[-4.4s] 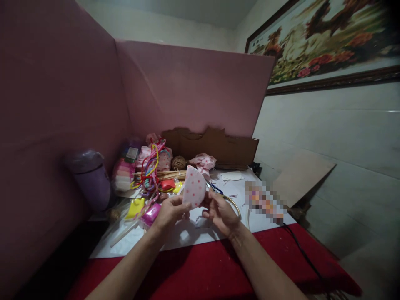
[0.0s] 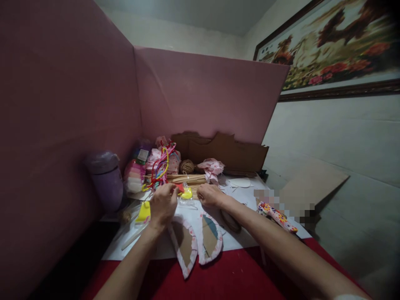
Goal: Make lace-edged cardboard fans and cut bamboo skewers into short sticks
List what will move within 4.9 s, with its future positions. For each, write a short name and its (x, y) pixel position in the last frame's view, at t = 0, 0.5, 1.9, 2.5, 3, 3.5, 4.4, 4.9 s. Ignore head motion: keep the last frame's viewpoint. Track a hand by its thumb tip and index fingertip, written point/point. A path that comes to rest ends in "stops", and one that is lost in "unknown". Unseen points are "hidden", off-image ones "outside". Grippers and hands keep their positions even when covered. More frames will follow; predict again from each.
lace-edged plain cardboard fan: (184, 246) (184, 246) (184, 246) (190, 240) (190, 192) (210, 194) stops
bunch of bamboo skewers: hidden hidden (242, 179) (228, 171) (245, 184) (220, 168) (217, 152) (215, 149)
magenta clay packet: (162, 218) (162, 218) (162, 218) (162, 218) (162, 218) (179, 206) (203, 188) (202, 194)
left hand: (177, 188)/(178, 190) (169, 183)/(169, 184) (194, 206)/(193, 203) (191, 261)/(189, 249) (193, 204)/(192, 189) (184, 197)/(184, 199) (203, 189)/(197, 186) (180, 208)/(180, 211)
right hand: (202, 198)/(199, 198) (203, 196)/(202, 196) (277, 188)/(271, 191) (243, 218)/(247, 219) (261, 245)/(264, 248) (219, 211)/(221, 214) (210, 194)/(210, 194) (209, 195)/(209, 196)

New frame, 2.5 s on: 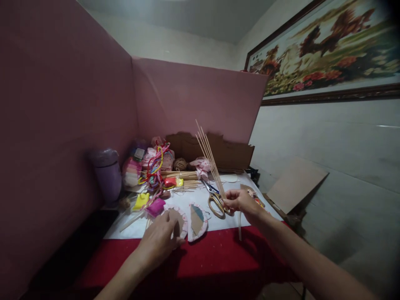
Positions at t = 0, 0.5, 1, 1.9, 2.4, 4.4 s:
lace-edged plain cardboard fan: (179, 223) (181, 184) (197, 183) stops
bunch of bamboo skewers: (211, 164) (224, 174) (204, 162) (203, 150) stops
magenta clay packet: (156, 207) (156, 207) (170, 196) (191, 180) (189, 184) (189, 184)
left hand: (179, 238)/(178, 229) (184, 194)/(183, 182) (175, 188)/(175, 190) (192, 182)/(188, 180) (172, 198)/(172, 201) (160, 184)/(158, 186)
right hand: (221, 201)/(225, 203) (232, 220)/(236, 223) (201, 195)/(203, 198) (197, 184)/(197, 185) stops

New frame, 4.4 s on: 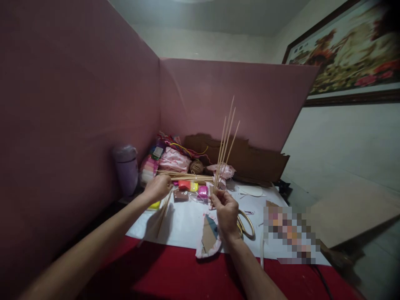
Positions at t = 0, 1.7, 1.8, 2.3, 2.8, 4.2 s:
bunch of bamboo skewers: (224, 152) (195, 166) (193, 169) (182, 173) hidden (193, 195)
single bamboo skewer: hidden hidden hidden (212, 170) (206, 173) (200, 174)
left hand: (173, 185)/(171, 187) (200, 187)/(199, 190) (203, 186)/(198, 193) (190, 185)/(181, 192) unknown
right hand: (211, 194)/(212, 195) (197, 205)/(198, 207) (196, 205)/(197, 207) (204, 197)/(204, 202) (203, 196)/(204, 203) (198, 199)/(200, 206)

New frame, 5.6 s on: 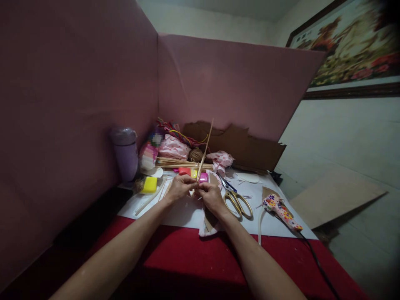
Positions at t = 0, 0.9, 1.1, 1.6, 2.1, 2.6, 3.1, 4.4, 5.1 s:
single bamboo skewer: (204, 156) (203, 157) (202, 154) (202, 155) (200, 158) (192, 159) (187, 168) (183, 166) (183, 168)
left hand: (201, 184)/(199, 184) (201, 179)/(201, 179) (201, 176)/(201, 182) (202, 178)/(202, 182) (201, 175)/(201, 178) (197, 173)/(197, 180) (190, 166)/(193, 168) (187, 165)/(188, 166) (187, 167)/(187, 169)
right hand: (196, 188)/(195, 193) (193, 189)/(193, 194) (194, 190)/(191, 193) (194, 190)/(192, 194) (195, 194)/(193, 195) (194, 200)/(192, 200) (189, 207)/(189, 208) (184, 206)/(187, 208) (182, 206)/(187, 208)

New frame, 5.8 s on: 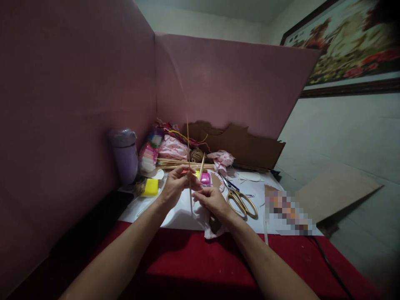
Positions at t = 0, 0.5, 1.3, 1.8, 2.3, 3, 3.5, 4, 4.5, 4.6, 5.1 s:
single bamboo skewer: (189, 167) (192, 164) (193, 175) (194, 176) (192, 175) (181, 189) (196, 203) (191, 210) (187, 216) stops
gold-handled scissors: (238, 199) (238, 199) (232, 192) (249, 198) (244, 193) (243, 196) (256, 204) (254, 210) (282, 201) (285, 201) (298, 202)
left hand: (194, 172)/(194, 173) (197, 173)/(197, 175) (198, 172)/(197, 177) (197, 172)/(197, 177) (195, 171)/(197, 176) (188, 180)/(187, 186) (206, 177)/(204, 180) (223, 192)/(217, 198) (217, 177)/(215, 185) (226, 178)/(226, 185) (235, 186)/(231, 187)
right hand: (192, 196)/(194, 201) (197, 189)/(196, 196) (236, 198)/(235, 189) (243, 203)/(241, 200) (242, 207)/(249, 187) (242, 213)/(245, 195) (258, 217)/(260, 193) (264, 222)/(258, 197) (272, 213)/(286, 192) (274, 214)/(291, 193) (288, 217)/(305, 198)

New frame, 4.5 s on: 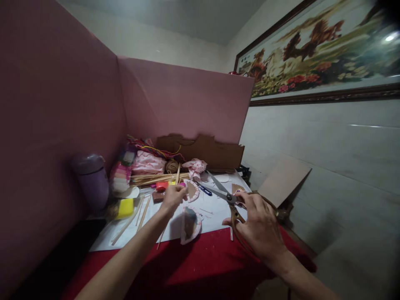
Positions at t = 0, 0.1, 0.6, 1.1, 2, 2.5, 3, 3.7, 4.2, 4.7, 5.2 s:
single bamboo skewer: (164, 230) (164, 230) (163, 231) (162, 232) (161, 230) (156, 228) (153, 176) (158, 177) (186, 177) (178, 197) (175, 210)
gold-handled scissors: (232, 201) (234, 201) (243, 200) (227, 204) (220, 211) (221, 214) (213, 199) (193, 183) (200, 181) (194, 184) (194, 185)
left hand: (189, 188)/(188, 196) (197, 187)/(198, 194) (206, 193)/(204, 194) (170, 199)/(168, 203) (163, 215)/(163, 220) (169, 217)/(167, 219) (165, 195)/(158, 197) (164, 198)/(163, 200) (191, 199)/(187, 201) (183, 194)/(182, 202) (184, 195)/(182, 202)
right hand: (229, 211)/(237, 193) (230, 212)/(240, 193) (240, 212)/(249, 195) (221, 216)/(230, 200) (218, 225)/(223, 208) (220, 227)/(225, 210) (206, 212)/(215, 195) (184, 183)/(191, 179) (187, 184)/(194, 178) (180, 190)/(189, 183) (182, 188)/(191, 182)

